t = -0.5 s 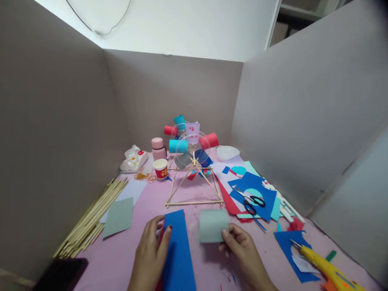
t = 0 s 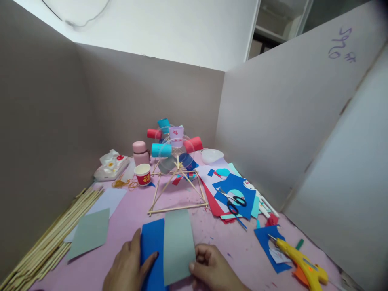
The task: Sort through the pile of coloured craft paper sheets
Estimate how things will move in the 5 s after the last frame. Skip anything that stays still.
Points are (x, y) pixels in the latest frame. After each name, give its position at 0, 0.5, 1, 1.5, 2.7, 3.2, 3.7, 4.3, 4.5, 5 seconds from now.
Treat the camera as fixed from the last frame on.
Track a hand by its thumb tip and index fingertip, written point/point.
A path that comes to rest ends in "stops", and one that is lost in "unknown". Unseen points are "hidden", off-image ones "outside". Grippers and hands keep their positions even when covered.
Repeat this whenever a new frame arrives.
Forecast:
grey-green paper strip: (179, 245) (184, 252) (182, 246) (187, 241) (187, 239) (187, 245) stops
blue paper strip: (153, 249) (148, 254) (158, 251) (165, 239) hidden (174, 242) stops
pile of coloured paper sheets: (227, 190) (227, 190) (227, 190) (227, 190) (227, 190) (227, 190) (227, 190) (227, 190) (229, 188) (230, 182)
left hand: (152, 248)/(140, 230) (142, 234)/(143, 230) (158, 236)/(160, 230) (163, 238)/(161, 229) unknown
right hand: (186, 267)/(190, 265) (188, 275)/(183, 272) (191, 273)/(184, 268) (185, 280)/(178, 256) (198, 249)/(197, 253) (224, 208)/(225, 206) (222, 214)/(225, 209) (222, 215)/(223, 213) (221, 211)/(223, 213) (234, 193)/(233, 195)

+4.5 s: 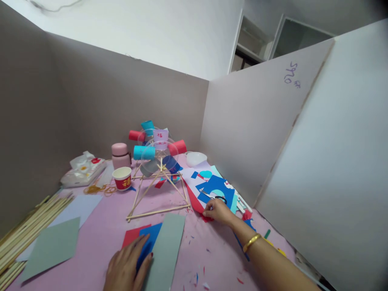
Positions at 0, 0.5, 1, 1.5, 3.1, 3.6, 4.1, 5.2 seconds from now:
grey-green paper strip: (167, 251) (167, 251) (167, 251) (175, 244) (153, 244) stops
orange paper sheet: hidden (209, 200) (209, 201) (208, 205) (204, 206) (204, 206) (208, 207) (203, 198)
red paper sheet: hidden hidden hidden hidden (204, 190) (207, 186) (206, 192) (209, 183)
left hand: (149, 256)/(149, 237) (150, 255)/(149, 238) (150, 255)/(150, 238) (178, 245)/(179, 234) (178, 258)/(183, 240) (204, 213)/(206, 210) (214, 205)/(212, 206) (210, 203)/(208, 207)
right hand: (202, 212)/(204, 214) (214, 195)/(214, 196) (212, 196)/(212, 196) (210, 200)/(210, 202) (217, 197)/(216, 200) (220, 195)/(218, 198) (218, 200)/(217, 200) (222, 195)/(218, 196)

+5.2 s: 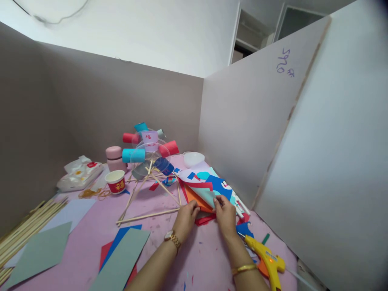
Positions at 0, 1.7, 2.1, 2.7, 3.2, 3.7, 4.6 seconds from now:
pile of coloured paper sheets: (207, 188) (208, 190) (207, 189) (214, 183) stops
mint green paper sheet: (205, 196) (200, 197) (204, 194) (214, 188) stops
red paper sheet: (202, 185) (196, 189) (203, 182) (217, 172) stops
left hand: (203, 207)/(201, 211) (200, 225)/(205, 226) (204, 223)/(210, 226) (207, 223)/(210, 226) (201, 221)/(202, 228) (190, 213)/(177, 199) (195, 211)/(196, 205)
right hand: (215, 198)/(212, 199) (213, 208)/(208, 206) (218, 203)/(216, 204) (226, 198)/(224, 204) (227, 198)/(223, 206) (225, 197)/(222, 204) (224, 198)/(221, 204)

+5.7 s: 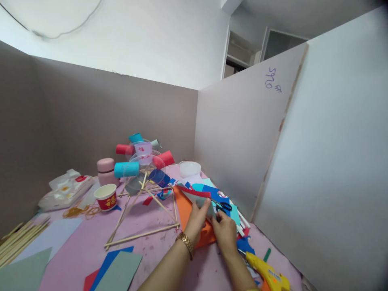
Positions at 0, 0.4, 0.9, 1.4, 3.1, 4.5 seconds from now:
mint green paper sheet: (201, 203) (199, 211) (202, 210) (198, 209) (194, 231) (194, 231)
red paper sheet: (201, 193) (197, 202) (206, 194) (211, 188) (191, 210) (192, 219)
left hand: (207, 200)/(206, 200) (203, 208)/(205, 205) (204, 215)/(206, 214) (195, 218)/(195, 227) unknown
right hand: (212, 214)/(212, 222) (206, 211)/(205, 219) (210, 213)/(208, 220) (220, 210)/(217, 219) (202, 222)/(203, 217) (206, 230)/(200, 223)

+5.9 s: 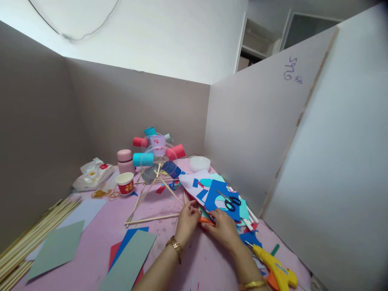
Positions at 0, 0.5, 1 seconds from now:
orange paper sheet: (204, 220) (207, 205) (215, 188)
red paper sheet: (195, 202) (202, 200) (216, 182)
left hand: (201, 202)/(199, 198) (203, 205)/(205, 207) (201, 206)/(202, 207)
right hand: (207, 219)/(209, 217) (212, 215)/(213, 211) (224, 207)/(222, 213)

